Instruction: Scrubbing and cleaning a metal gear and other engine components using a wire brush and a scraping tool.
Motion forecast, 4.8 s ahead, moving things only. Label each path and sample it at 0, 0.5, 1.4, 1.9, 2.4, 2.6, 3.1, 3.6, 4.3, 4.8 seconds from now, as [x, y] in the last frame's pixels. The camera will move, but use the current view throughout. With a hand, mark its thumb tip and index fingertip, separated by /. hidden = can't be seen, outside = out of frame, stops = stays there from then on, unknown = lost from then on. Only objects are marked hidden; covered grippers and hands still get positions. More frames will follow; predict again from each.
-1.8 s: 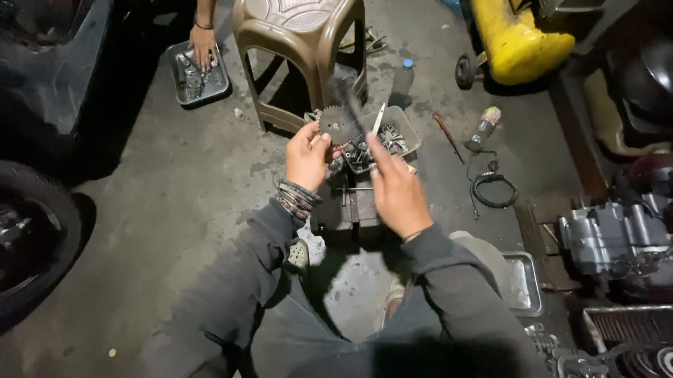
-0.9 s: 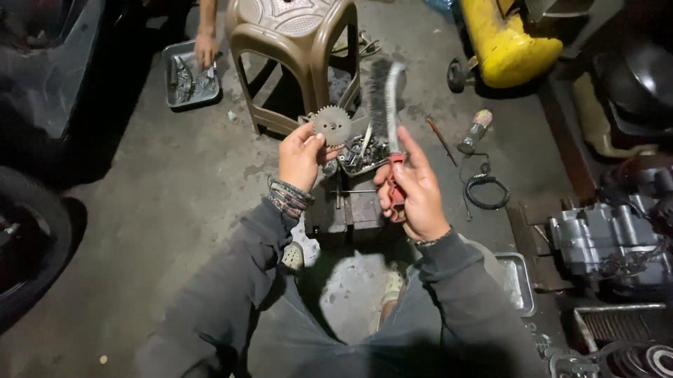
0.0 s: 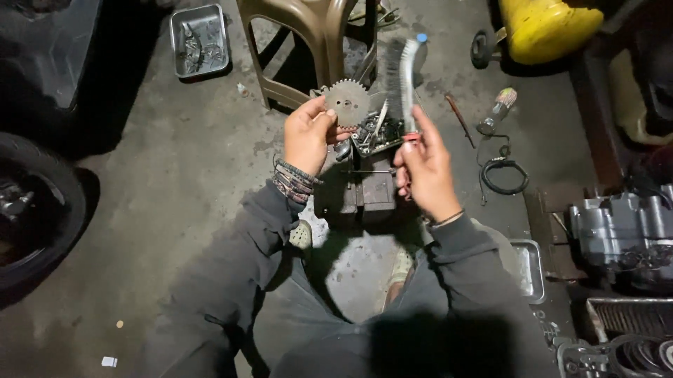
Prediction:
toothed metal gear: [347, 103] [344, 104] [343, 113] [335, 102] [341, 102] [340, 110] [349, 114] [356, 117] [352, 113] [350, 109]
wire brush with red handle: [406, 100] [378, 103] [363, 111] [388, 101] [386, 111] [359, 117] [361, 113] [378, 106] [356, 114] [416, 96]
left hand: [327, 114]/[329, 100] [326, 113]/[327, 99] [331, 116]/[332, 99] [319, 111]/[319, 98] [324, 113]/[325, 98] [327, 113]/[325, 103] [340, 119]/[337, 109] [340, 121]/[341, 113] [339, 122]/[339, 108] [332, 119]/[332, 103]
right hand: [410, 145]/[421, 109] [394, 153]/[396, 115] [387, 171]/[381, 134] [406, 158]/[401, 120] [408, 163]/[400, 125] [389, 171]/[374, 137] [386, 169]/[375, 136] [397, 160]/[392, 125] [379, 170]/[369, 130] [413, 152]/[418, 114]

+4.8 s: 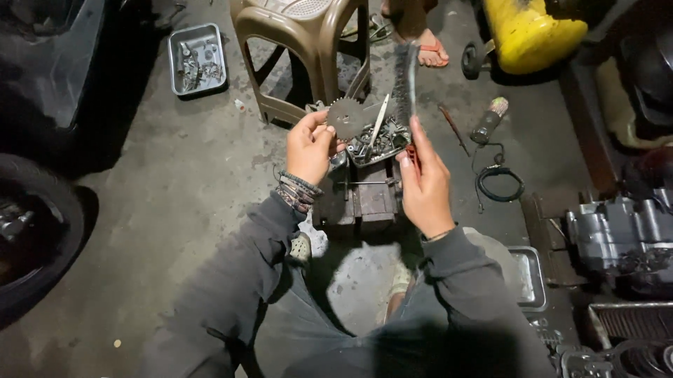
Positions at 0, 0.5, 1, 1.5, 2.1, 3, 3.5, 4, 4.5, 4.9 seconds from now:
wire brush with red handle: [410, 105] [364, 121] [373, 121] [362, 122] [353, 123] [383, 115] [383, 114] [364, 118] [365, 128] [357, 126]
right hand: [409, 160]/[413, 122] [379, 179]/[370, 137] [381, 176]/[383, 137] [376, 181]/[372, 143] [368, 186]/[362, 145] [384, 175]/[389, 133] [384, 175]/[389, 134] [385, 173]/[376, 133] [386, 183]/[375, 144] [380, 186]/[370, 148]

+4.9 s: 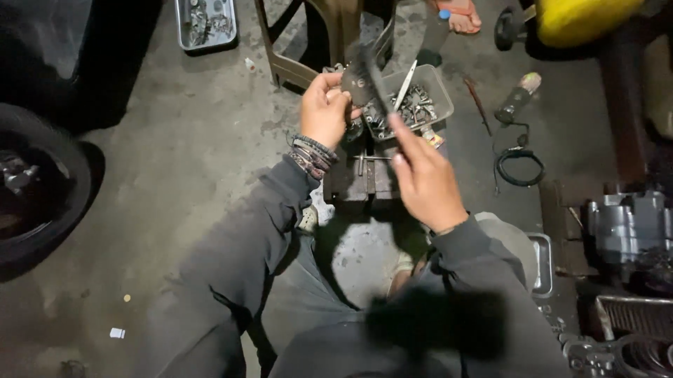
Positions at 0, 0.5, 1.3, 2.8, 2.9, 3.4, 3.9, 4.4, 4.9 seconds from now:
toothed metal gear: [360, 83] [360, 76] [373, 96] [400, 105] [397, 98] [350, 58] [349, 57] [348, 56] [371, 76]
wire brush with red handle: [381, 92] [392, 90] [449, 72] [466, 68] [450, 70] [401, 84] [448, 70] [395, 90] [406, 88]
left hand: [344, 97]/[346, 81] [342, 92]/[341, 75] [358, 97]/[363, 94] [379, 106]/[394, 96] [377, 104]/[390, 92] [330, 77]/[336, 59] [389, 105]/[393, 104] [328, 66]/[334, 57] [357, 85]/[365, 79]
right hand: [400, 161]/[393, 118] [410, 155]/[406, 115] [436, 140]/[464, 94] [450, 138]/[483, 87] [438, 142]/[466, 91] [414, 157]/[418, 109] [443, 137]/[462, 90] [410, 156]/[411, 114] [416, 149]/[420, 107]

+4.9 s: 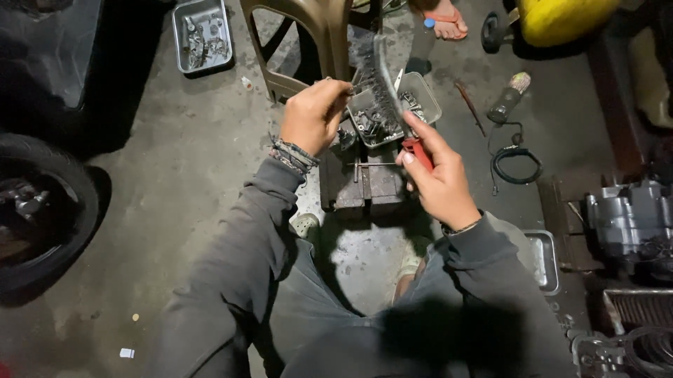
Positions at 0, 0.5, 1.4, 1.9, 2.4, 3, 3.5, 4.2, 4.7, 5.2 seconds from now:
toothed metal gear: [357, 87] [365, 91] [366, 94] [330, 61] [371, 86] [318, 60] [360, 88] [401, 132] [313, 69] [383, 128]
wire brush with red handle: [391, 97] [407, 89] [404, 89] [382, 98] [407, 85] [372, 108] [397, 99] [435, 85] [376, 113] [412, 90]
left hand: [345, 96]/[352, 90] [357, 95]/[358, 92] [342, 105]/[356, 86] [319, 73]/[323, 62] [352, 98]/[365, 84] [305, 72]/[304, 58] [347, 99]/[352, 87] [385, 132]/[388, 129] [303, 77]/[301, 68] [364, 135]/[373, 123]
right hand: [406, 153]/[406, 113] [414, 150]/[424, 107] [414, 155]/[419, 106] [402, 157]/[402, 113] [419, 148]/[426, 102] [397, 169]/[390, 122] [417, 158]/[415, 115] [440, 142]/[452, 99] [406, 170]/[395, 126] [422, 148]/[429, 105]

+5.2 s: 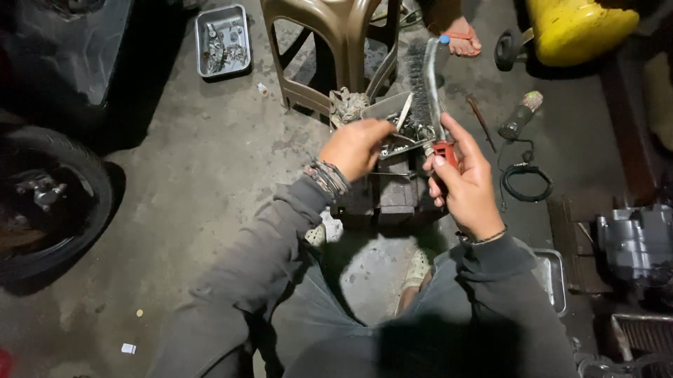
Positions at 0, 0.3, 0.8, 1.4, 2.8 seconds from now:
toothed metal gear: [401, 138] [403, 137] [344, 87] [407, 133] [349, 89]
wire brush with red handle: [432, 102] [425, 105] [407, 114] [442, 100] [399, 115]
left hand: [381, 143]/[390, 132] [388, 141]/[392, 130] [335, 94]/[336, 86] [384, 143]/[396, 132] [343, 97]/[340, 88]
right hand: [438, 159]/[448, 117] [433, 161]/[442, 120] [424, 168]/[424, 127] [445, 156]/[457, 115] [415, 168]/[415, 127]

